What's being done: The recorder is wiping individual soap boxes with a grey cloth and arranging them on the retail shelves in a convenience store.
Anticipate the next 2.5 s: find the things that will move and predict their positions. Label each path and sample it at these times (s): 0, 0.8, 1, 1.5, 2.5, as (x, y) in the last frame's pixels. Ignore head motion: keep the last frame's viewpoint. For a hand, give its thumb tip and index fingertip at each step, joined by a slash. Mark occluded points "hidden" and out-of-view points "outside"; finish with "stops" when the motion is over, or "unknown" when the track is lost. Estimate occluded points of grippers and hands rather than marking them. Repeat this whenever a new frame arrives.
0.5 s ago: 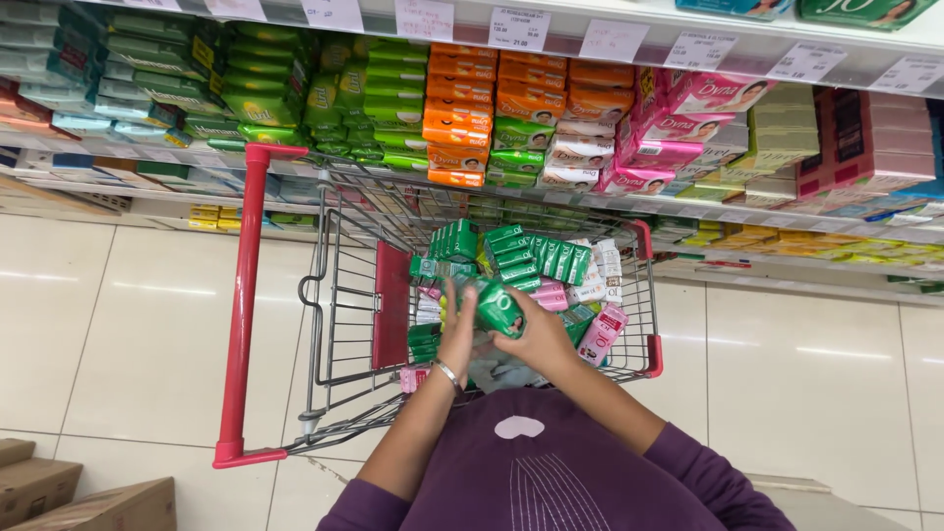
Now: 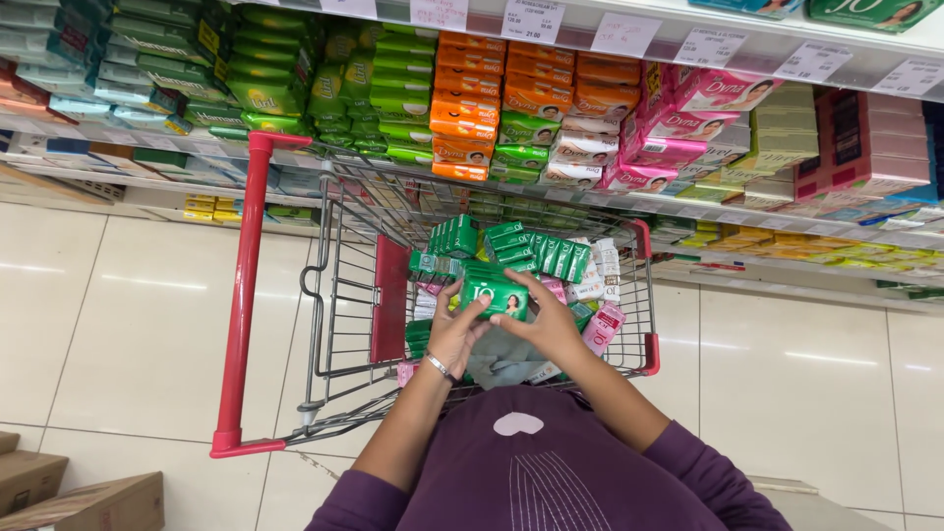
green Jo soap multipack: (494, 295) (788, 162) outside outside outside
left hand: (483, 299)/(467, 281) (731, 263)/(740, 160) (852, 229)/(919, 104) (809, 35)/outside (761, 66)/outside
right hand: (494, 323)/(505, 271) (740, 263)/(804, 211) (848, 220)/outside (823, 42)/outside (822, 22)/outside

